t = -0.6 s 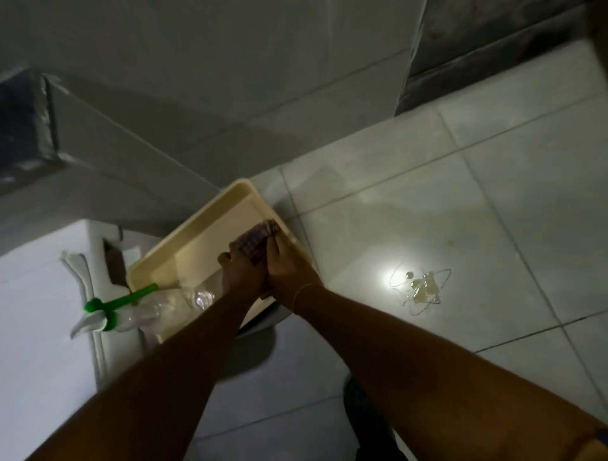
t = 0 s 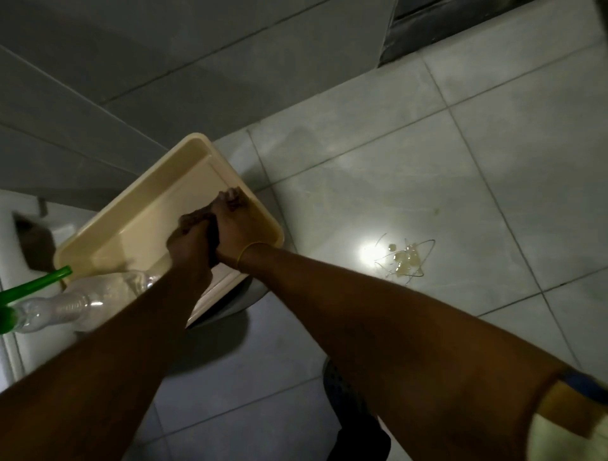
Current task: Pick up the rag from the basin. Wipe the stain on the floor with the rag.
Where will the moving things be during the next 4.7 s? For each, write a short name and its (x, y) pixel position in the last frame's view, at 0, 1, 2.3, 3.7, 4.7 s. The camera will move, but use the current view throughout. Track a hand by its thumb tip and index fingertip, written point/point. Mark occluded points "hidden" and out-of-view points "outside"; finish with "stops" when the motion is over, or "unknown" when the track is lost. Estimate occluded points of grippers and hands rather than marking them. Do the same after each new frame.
red plaid rag: (211, 219) (439, 287) (424, 255) (399, 290) (472, 267)
left hand: (214, 224)/(213, 218) (385, 301)/(373, 282) (369, 297)/(348, 276) stops
right hand: (211, 224)/(224, 215) (434, 306)/(449, 286) (401, 263)/(416, 243) (385, 313)/(387, 288) (448, 272)/(463, 252)

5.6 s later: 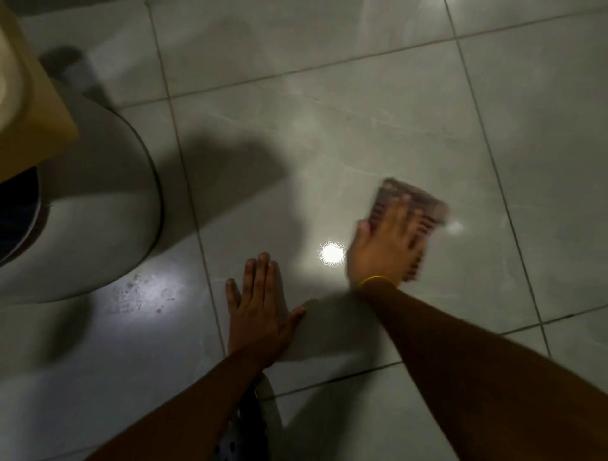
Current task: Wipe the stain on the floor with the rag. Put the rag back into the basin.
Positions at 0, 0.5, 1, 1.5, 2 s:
red plaid rag: (406, 223) (361, 282) (362, 258) (378, 177) outside
left hand: (300, 303)/(268, 263) (302, 300)/(269, 262) (350, 260)/(332, 263) (351, 167)/(348, 120) unknown
right hand: (354, 230)/(387, 209) (330, 306)/(346, 269) (355, 268)/(376, 267) (400, 193)/(445, 107) outside

